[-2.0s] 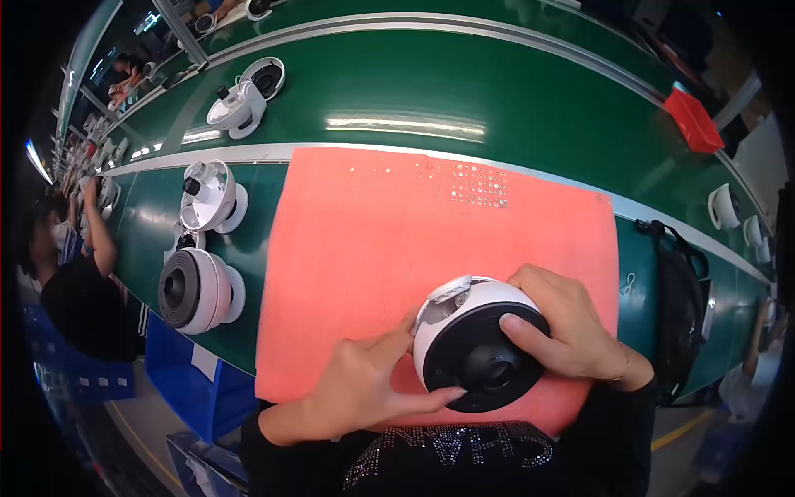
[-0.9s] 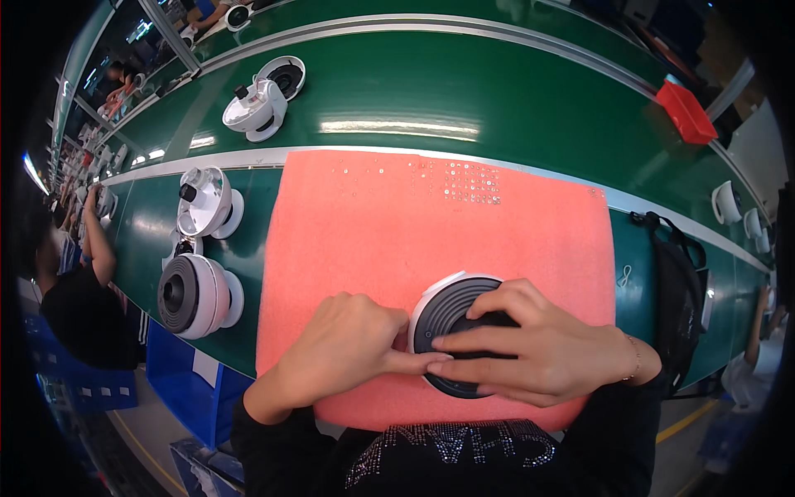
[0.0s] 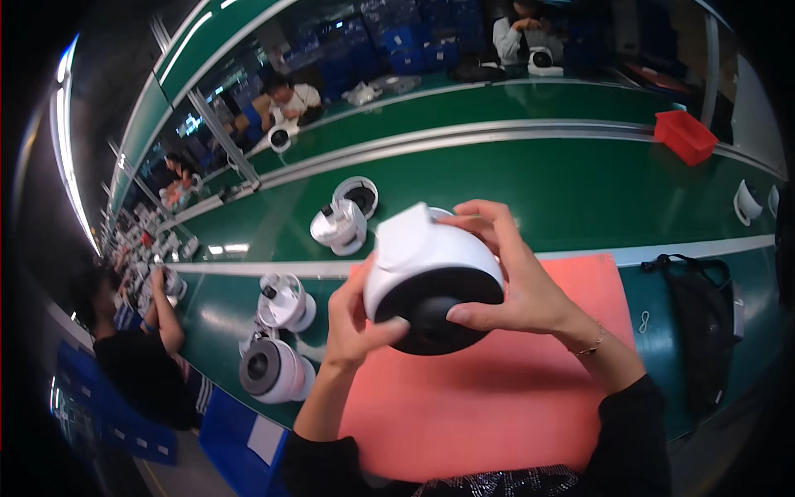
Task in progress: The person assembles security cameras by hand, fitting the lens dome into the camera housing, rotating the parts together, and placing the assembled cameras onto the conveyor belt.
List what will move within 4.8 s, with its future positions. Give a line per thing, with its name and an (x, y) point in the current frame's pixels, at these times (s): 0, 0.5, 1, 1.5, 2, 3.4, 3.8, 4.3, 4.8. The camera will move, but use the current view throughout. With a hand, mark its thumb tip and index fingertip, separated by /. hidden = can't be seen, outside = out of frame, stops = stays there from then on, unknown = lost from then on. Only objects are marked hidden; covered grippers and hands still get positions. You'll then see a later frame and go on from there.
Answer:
white security camera with black face: (435, 281) (453, 185) (520, 196) (542, 194) stops
white camera housing with base: (339, 226) (339, 226) (339, 226) (377, 220) (421, 221) (454, 342) stops
black and white lens dome: (358, 196) (358, 196) (358, 196) (358, 196) (488, 231) (461, 351) (464, 352) (460, 358) (457, 358)
left hand: (404, 325)/(387, 251) (370, 231)/(394, 196) (443, 206)/(440, 209) (362, 221)/(361, 224) (378, 201)/(402, 209) (472, 413)/(444, 387) (469, 399)/(425, 395) (466, 400)/(434, 397) (458, 398)/(429, 394)
right hand: (448, 324)/(463, 210) (430, 260)/(464, 171) (516, 192)/(507, 202) (498, 216)/(497, 219) (518, 275)/(488, 240) (507, 367)/(531, 348) (508, 355)/(530, 338) (501, 405)/(464, 383) (500, 403)/(469, 371)

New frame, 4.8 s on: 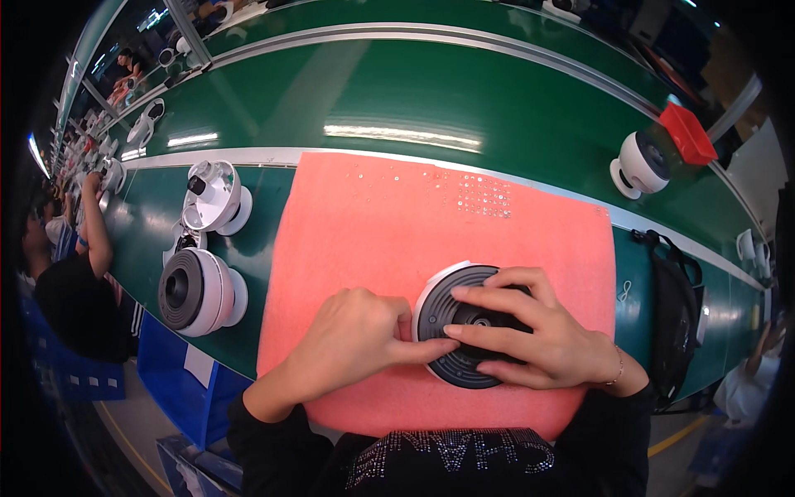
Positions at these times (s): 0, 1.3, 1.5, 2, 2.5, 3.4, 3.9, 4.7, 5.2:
white camera housing with base: (437, 281) (476, 322) stops
black and white lens dome: (472, 326) (485, 397) (487, 397) (493, 388) (489, 404) (492, 405) (500, 401) (493, 387) (492, 348)
left hand: (428, 348)/(391, 337) (435, 432)/(419, 385) (436, 432)/(420, 385) (444, 427)/(437, 383) (431, 424)/(432, 397) (429, 425)/(430, 389) (437, 429)/(438, 401) (431, 423)/(412, 389) (401, 331)/(428, 334)
right hand: (486, 366)/(460, 326) (522, 421)/(515, 378) (518, 426)/(517, 377) (517, 426)/(523, 371) (507, 423)/(506, 378) (510, 443)/(509, 394) (499, 447)/(519, 389) (506, 419)/(506, 345) (526, 324)/(495, 283)

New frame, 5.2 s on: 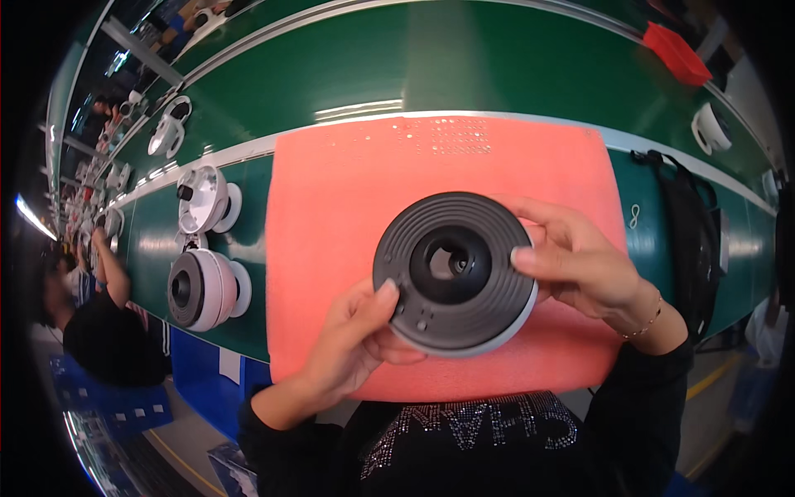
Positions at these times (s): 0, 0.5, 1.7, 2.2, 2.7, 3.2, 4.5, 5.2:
white camera housing with base: (462, 258) (462, 258) (462, 258) (462, 258) (462, 258) (415, 209) (404, 211) (412, 214)
black and white lens dome: (455, 272) (464, 302) (447, 256) (460, 277) (450, 267) (445, 256) (423, 266) (428, 268)
left hand: (382, 279)/(420, 282) (436, 345)/(416, 298) (425, 287)/(378, 284) (429, 320)/(382, 292) (419, 299)/(380, 285) (427, 280)/(377, 283) (415, 284)/(366, 289) (408, 285)/(378, 276)
right hand: (513, 250)/(478, 214) (536, 329)/(494, 225) (495, 211)/(526, 226) (505, 268)/(531, 243) (498, 231)/(527, 240) (494, 218)/(530, 234) (481, 244)/(481, 205) (489, 247)/(484, 201)

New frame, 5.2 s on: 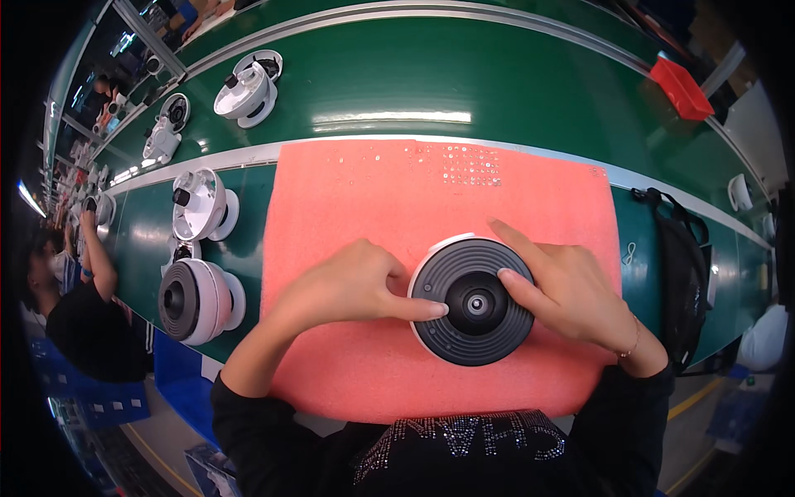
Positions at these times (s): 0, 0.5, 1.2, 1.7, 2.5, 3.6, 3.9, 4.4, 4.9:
white camera housing with base: (450, 244) (450, 266) outside (504, 89) (557, 103) stops
black and white lens dome: (472, 301) (473, 308) hidden (520, 54) (687, 158) stops
white camera housing with base: (245, 96) (245, 96) (245, 96) (245, 96) (298, 81) (382, 127) (400, 188) (381, 225) (381, 225)
black and white lens dome: (263, 66) (263, 66) (263, 66) (263, 66) (263, 66) (418, 285) (407, 355) (439, 351) (440, 351)
left hand: (428, 314)/(392, 302) (438, 334)/(410, 199) (227, 151)/(291, 66) (305, 77)/(302, 40) (299, 92)/(284, 105) (325, 76)/(350, 92) (383, 127)/(408, 134) (405, 381)/(410, 295) (405, 372)/(420, 326)
right hand: (513, 280)/(508, 234) (465, 306)/(485, 195) (333, 202)/(391, 40) (514, 79)/(504, 87) (449, 108)/(447, 101) (541, 260)/(562, 276) (506, 327)/(540, 307) (489, 352)/(507, 306) (480, 354)/(496, 303)

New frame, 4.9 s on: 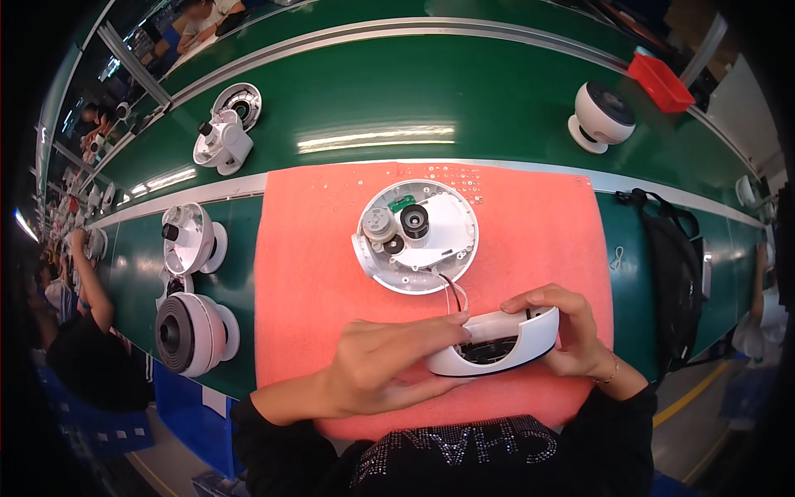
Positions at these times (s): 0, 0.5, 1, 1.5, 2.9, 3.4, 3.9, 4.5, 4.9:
black and white lens dome: (493, 343) (493, 326) (483, 316) (479, 332) (481, 252) (471, 378) (455, 390) (462, 407) (466, 408)
left hand: (450, 376)/(465, 327) (448, 375)/(437, 315) (439, 354)/(423, 313) (425, 356)/(423, 317) (385, 265)/(332, 205) (396, 298)/(405, 236) (436, 424)/(410, 387) (447, 433)/(424, 376) (453, 432)/(436, 383)
right hand: (515, 351)/(527, 298) (521, 348)/(535, 287) (498, 357)/(531, 269) (508, 363)/(524, 290) (525, 253)/(491, 224) (532, 386)/(493, 282) (506, 409)/(496, 313) (505, 390)/(515, 335) (504, 393)/(497, 350)

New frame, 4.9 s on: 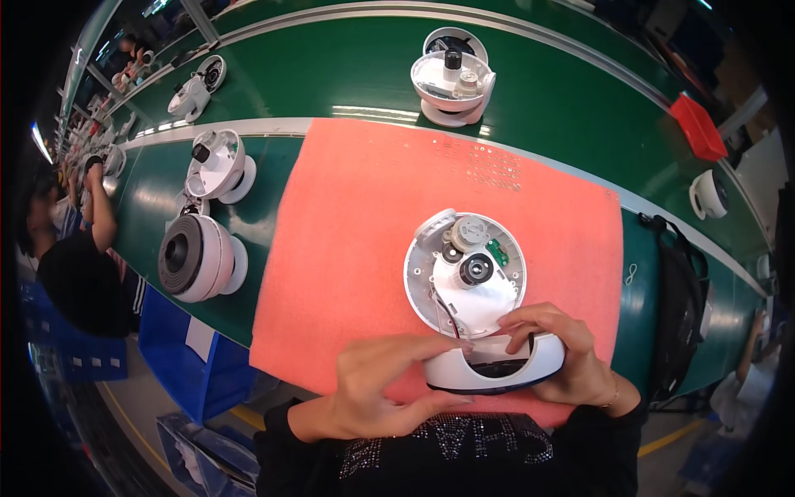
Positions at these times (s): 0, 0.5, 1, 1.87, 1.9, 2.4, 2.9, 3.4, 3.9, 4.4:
black and white lens dome: (494, 364) (491, 365) (487, 368) (476, 347) (473, 345) (456, 343) (441, 330) (425, 317) (427, 303) (421, 248)
left hand: (460, 399)/(456, 343) (457, 396)/(453, 342) (450, 392)/(445, 348) (439, 386)/(422, 322) (434, 384)/(414, 319) (413, 370)/(387, 327) (396, 358)/(371, 309) (384, 353)/(357, 295) (389, 345)/(363, 292) (363, 271)/(383, 259)
right hand: (512, 371)/(519, 322) (509, 389)/(523, 325) (508, 394)/(518, 342) (480, 381)/(507, 326) (480, 378)/(506, 322) (490, 369)/(488, 297) (477, 367)/(488, 282) (456, 366)/(480, 265) (448, 357)/(494, 236) (470, 306)/(498, 168)

